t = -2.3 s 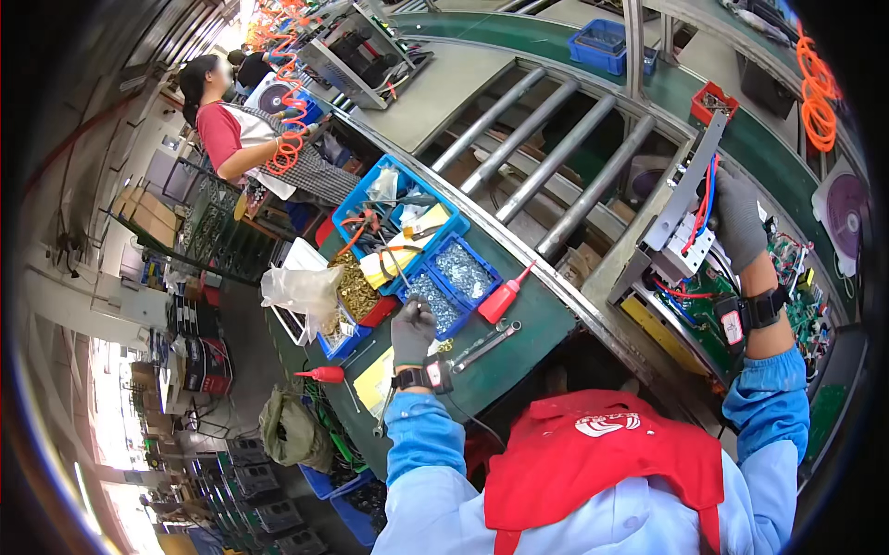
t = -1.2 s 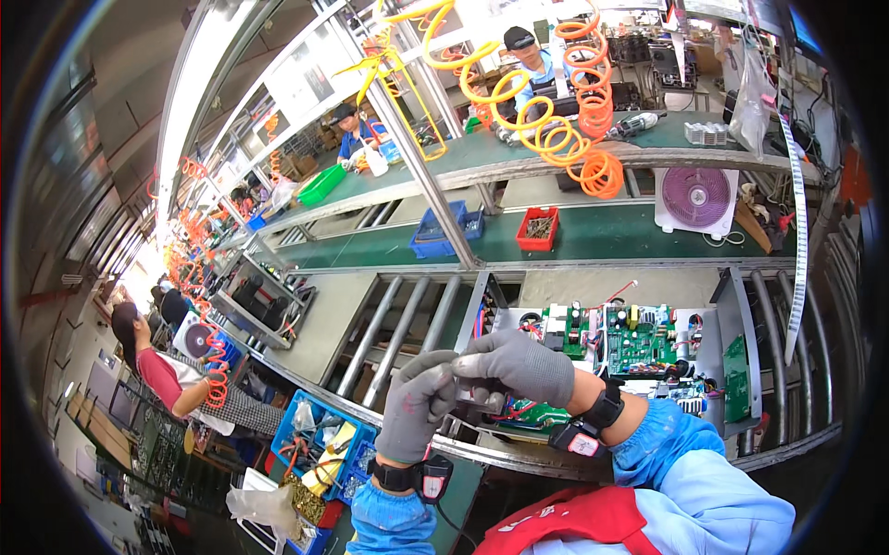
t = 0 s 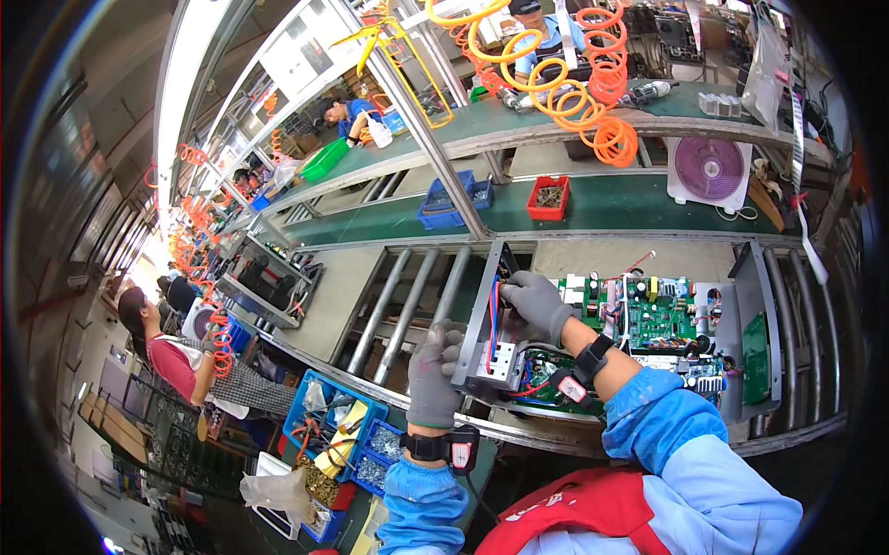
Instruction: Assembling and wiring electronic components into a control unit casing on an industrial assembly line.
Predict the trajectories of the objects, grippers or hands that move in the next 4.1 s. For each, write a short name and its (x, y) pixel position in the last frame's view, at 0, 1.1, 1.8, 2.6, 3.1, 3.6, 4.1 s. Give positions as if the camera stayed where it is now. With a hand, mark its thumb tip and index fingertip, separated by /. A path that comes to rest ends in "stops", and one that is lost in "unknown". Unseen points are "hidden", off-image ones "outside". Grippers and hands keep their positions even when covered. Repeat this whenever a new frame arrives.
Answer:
left hand: (437, 327)/(453, 323) (435, 330)/(449, 325) (442, 331)/(450, 325) (448, 332)/(457, 326) (454, 313)/(465, 303) (443, 315)/(451, 300) (447, 332)/(451, 316)
right hand: (502, 289)/(502, 292) (498, 291)/(501, 292) (499, 289)/(505, 290) (508, 287)/(508, 290) (485, 306)/(485, 319) (524, 262)/(523, 271) (511, 280)/(511, 278)

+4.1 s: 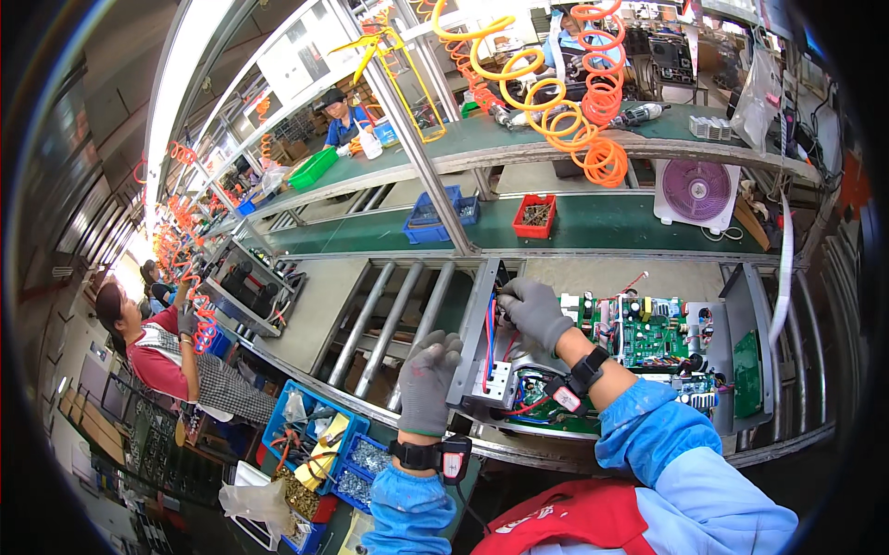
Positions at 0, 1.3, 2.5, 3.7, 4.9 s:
left hand: (436, 349)/(440, 333) (445, 358)/(448, 345) (476, 366)/(486, 325) (454, 359)/(464, 350) (386, 473)/(389, 478)
right hand: (501, 298)/(501, 296) (513, 293)/(513, 297) (505, 352)/(498, 355) (505, 277)/(504, 276) (509, 276)/(509, 281)

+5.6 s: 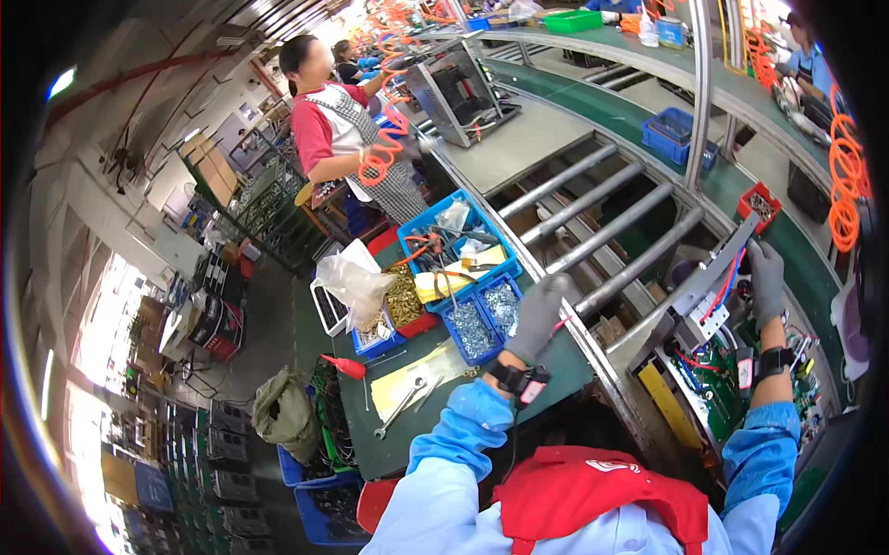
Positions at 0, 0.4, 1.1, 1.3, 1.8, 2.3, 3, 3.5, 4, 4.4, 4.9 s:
silver pneumatic screwdriver: hidden hidden hidden hidden hidden hidden (824, 230) (771, 330) (779, 291) (772, 286) (772, 286)
left hand: (552, 280)/(555, 284) (705, 307)/(699, 277) (701, 307)/(709, 284) (685, 298)/(692, 277) (684, 309)/(684, 291) (684, 306)/(684, 289) (685, 295)/(690, 275) (778, 296)/(774, 319) (727, 260)/(704, 228) (719, 254)/(697, 230) (723, 253)/(703, 233)
right hand: (752, 240)/(745, 247) (747, 236)/(740, 246) (750, 259)/(745, 244) (789, 255)/(788, 253) (801, 197)/(801, 193) (860, 270)/(858, 276) (829, 262)/(836, 249) (776, 383)/(781, 299) (782, 335)/(786, 271) (777, 329)/(780, 270) (778, 329)/(781, 273)

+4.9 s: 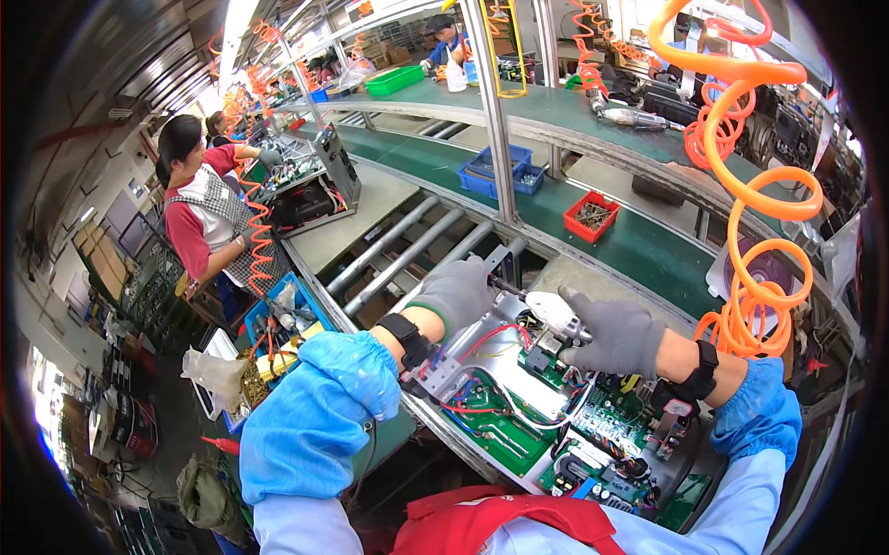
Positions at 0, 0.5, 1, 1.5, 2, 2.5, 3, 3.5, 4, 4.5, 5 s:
silver pneumatic screwdriver: (556, 314) (551, 312) (545, 317) (542, 323) (537, 322) (711, 228) hidden hidden hidden hidden hidden
red glue squeeze bottle: (363, 404) (363, 404) (363, 404) (363, 404) (363, 404) (363, 404) (363, 404) (363, 404) (369, 396) (343, 385) (522, 384)
left hand: (493, 294)/(470, 279) (492, 295)/(471, 281) (488, 302)/(466, 279) (468, 311)/(462, 286) (470, 309)/(465, 283) (454, 374)/(434, 314) (447, 382)/(423, 324) (404, 404)/(408, 386) (364, 413)/(355, 403) (351, 393)/(350, 394) (515, 384)/(537, 395)
right hand: (571, 356)/(573, 294) (563, 358)/(566, 293) (566, 362)/(563, 299) (569, 364)/(559, 302) (565, 366)/(553, 301) (710, 264)/(714, 219) (727, 198)/(728, 195) (761, 244)/(759, 235) (618, 269)/(611, 244) (576, 366)/(578, 336) (530, 376)/(540, 392)

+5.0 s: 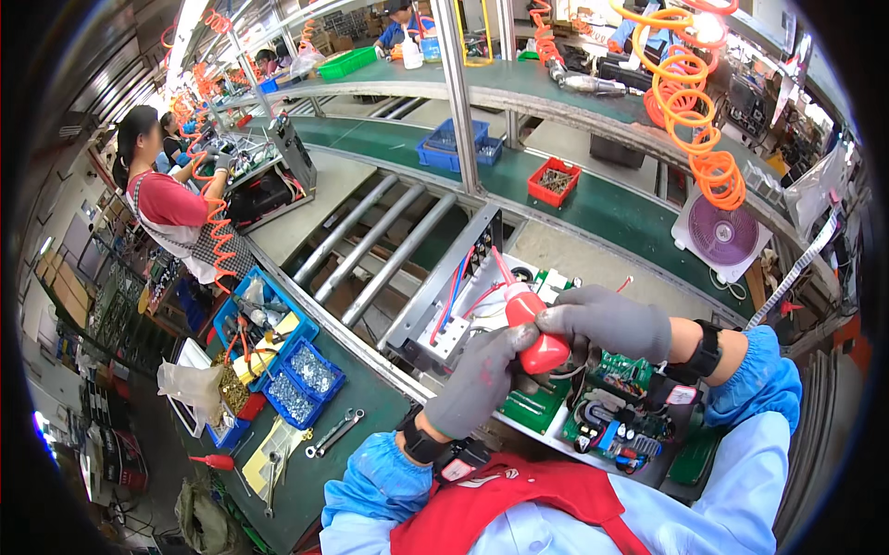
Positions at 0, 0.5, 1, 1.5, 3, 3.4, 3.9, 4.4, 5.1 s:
open grey control unit casing with circuit boards: (563, 354) (563, 354) (563, 354) (563, 354) (563, 354) (563, 354) (537, 339) (552, 344) (554, 356)
red glue squeeze bottle: (533, 330) (534, 297) (533, 303) (533, 309) (334, 369) (342, 376) (351, 384) stops
left hand: (528, 330)/(546, 342) (524, 295)/(546, 301) (522, 299)/(549, 308) (520, 303)/(546, 311) (345, 377)/(335, 370) (361, 346)/(352, 339) (492, 298)/(449, 284) (506, 296)/(474, 264) (496, 291)/(478, 261)
right hand: (543, 319)/(549, 339) (542, 283)/(546, 307) (540, 291)/(548, 312) (539, 293)/(544, 313) (560, 264)/(565, 275) (524, 219)/(536, 228) (489, 195)/(492, 228) (480, 256)/(513, 209) (483, 248)/(502, 213)

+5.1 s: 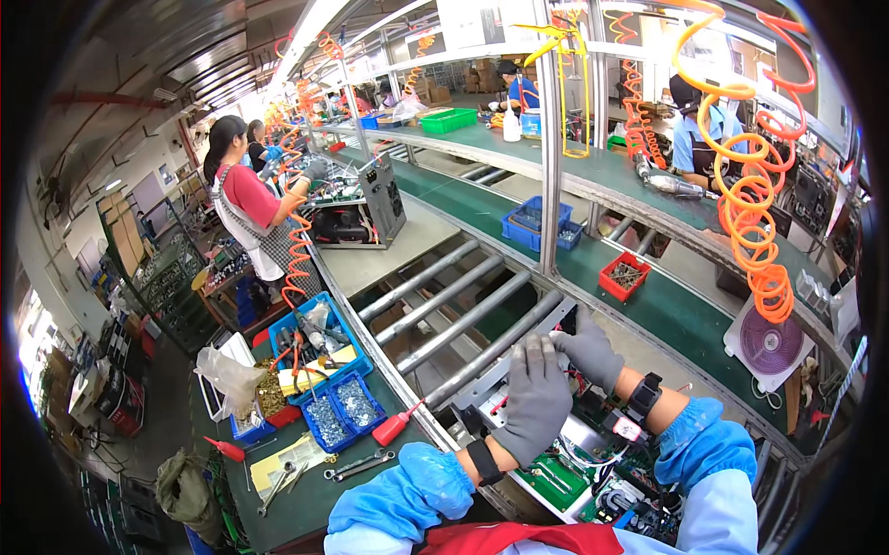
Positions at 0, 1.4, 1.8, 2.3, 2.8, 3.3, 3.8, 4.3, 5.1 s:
open grey control unit casing with circuit boards: (590, 444) (606, 452) (620, 440) (646, 459) (653, 421) (664, 450) (653, 465) stops
left hand: (555, 376)/(545, 346) (492, 345)/(510, 334) (565, 307)/(583, 292) (651, 320)/(653, 327) (565, 428)/(557, 412) (572, 494)/(559, 484) outside (344, 529)/(346, 526) (291, 495)/(288, 493)
right hand: (551, 335)/(574, 304) (568, 379)/(577, 359) (691, 549)/(725, 548) (677, 531)/(713, 536) (749, 379)/(763, 370) (627, 548)/(628, 541) (479, 536)/(481, 532) (337, 478)/(344, 473) (323, 490)/(328, 486)

